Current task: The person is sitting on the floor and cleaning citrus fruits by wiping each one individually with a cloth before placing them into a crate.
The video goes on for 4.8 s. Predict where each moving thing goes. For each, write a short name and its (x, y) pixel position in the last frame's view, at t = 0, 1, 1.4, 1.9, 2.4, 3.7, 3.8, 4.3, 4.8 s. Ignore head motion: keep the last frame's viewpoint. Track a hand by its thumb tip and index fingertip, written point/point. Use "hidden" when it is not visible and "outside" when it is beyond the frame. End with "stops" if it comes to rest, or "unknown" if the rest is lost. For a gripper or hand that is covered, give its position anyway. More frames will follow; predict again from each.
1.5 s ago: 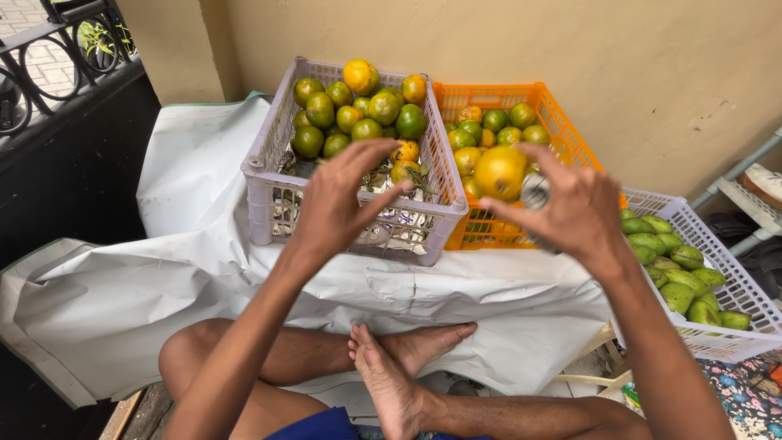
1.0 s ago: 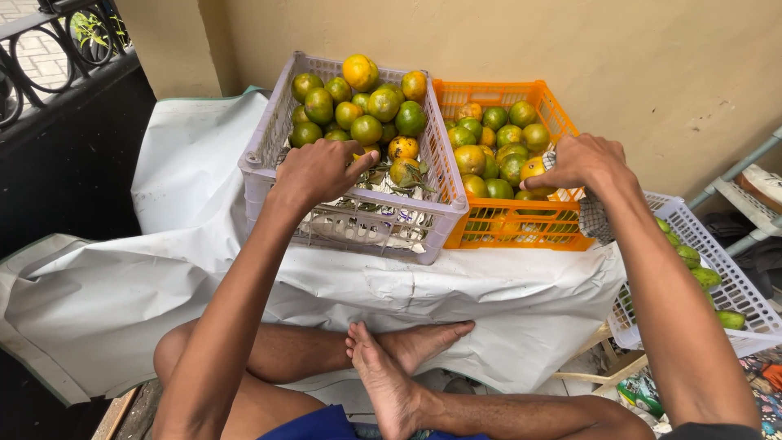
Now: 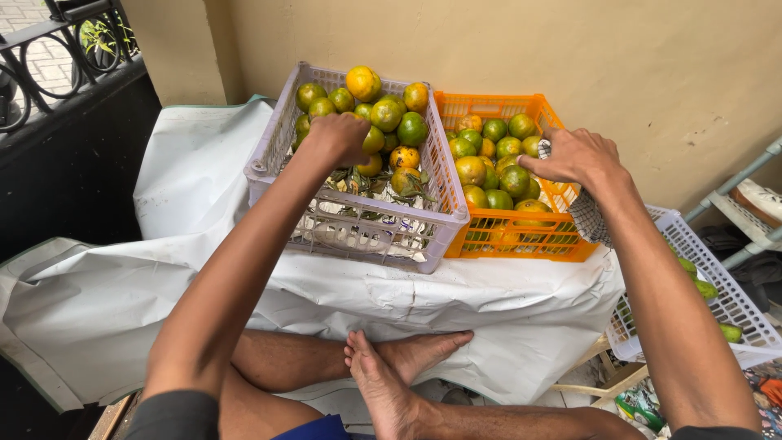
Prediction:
green-yellow citrus fruit: (370, 139) (375, 135) (393, 123) (469, 104) (412, 328) (413, 342) (411, 338) (413, 332) (405, 330)
checkered cloth: (584, 208) (580, 182) (581, 184) (583, 214) (463, 365) (419, 411) (418, 378) (417, 375) (423, 368)
left hand: (362, 161)/(352, 140) (370, 150)/(359, 129) (387, 136)/(377, 98) (419, 111)/(419, 71) (413, 370)/(402, 307) (421, 389)/(406, 323) (411, 383)/(400, 319) (410, 375)/(400, 320) (412, 367)/(395, 313)
right hand: (526, 163)/(549, 136) (574, 138)/(568, 112) (571, 138)/(563, 128) (602, 168)/(593, 155) (483, 328)/(485, 316) (455, 399)/(444, 344) (427, 417)/(418, 361) (429, 408)/(420, 350) (435, 389)/(436, 335)

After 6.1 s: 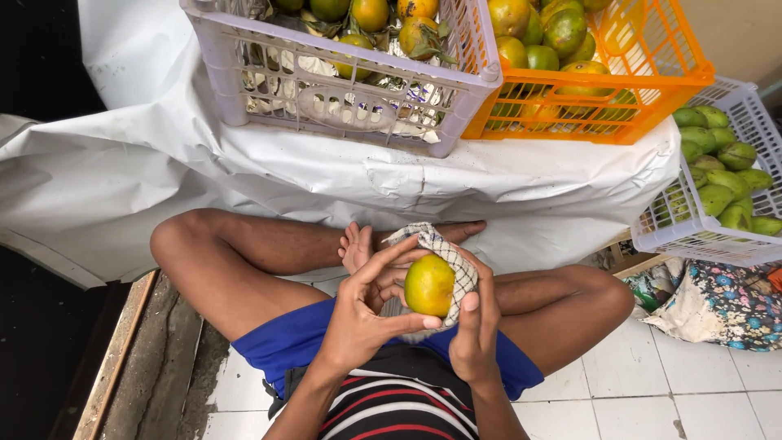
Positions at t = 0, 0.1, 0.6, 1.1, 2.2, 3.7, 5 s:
green-yellow citrus fruit: (430, 286) (424, 274) (435, 284) (424, 275) (422, 284) (410, 280) (411, 287)
checkered cloth: (450, 263) (440, 299) (453, 275) (449, 261) (438, 252) (426, 266) (415, 319)
left hand: (433, 329)/(415, 238) (430, 317)/(415, 242) (435, 321)/(433, 247) (426, 315)/(421, 251) (426, 328)/(415, 252) (419, 319)/(408, 252) (419, 329)/(406, 257)
right hand: (473, 295)/(456, 251) (458, 299)/(461, 259) (470, 291)/(459, 250) (423, 337)/(427, 289) (446, 324)/(439, 260) (413, 305)/(406, 271) (440, 296)/(425, 254)

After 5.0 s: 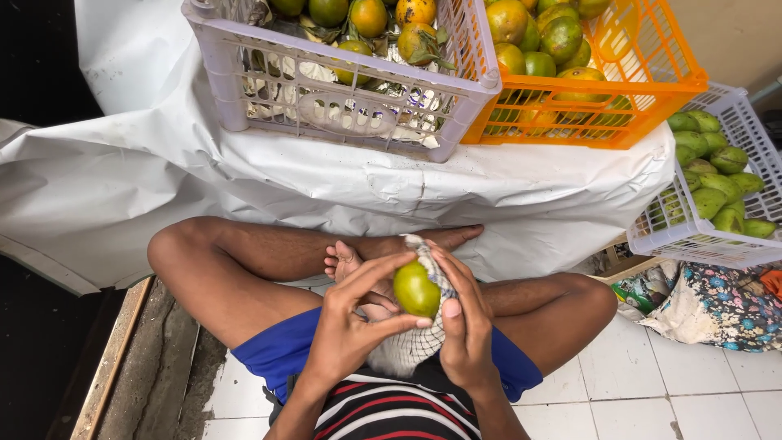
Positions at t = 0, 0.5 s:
right hand: (447, 298)/(432, 256) (464, 305)/(445, 257)

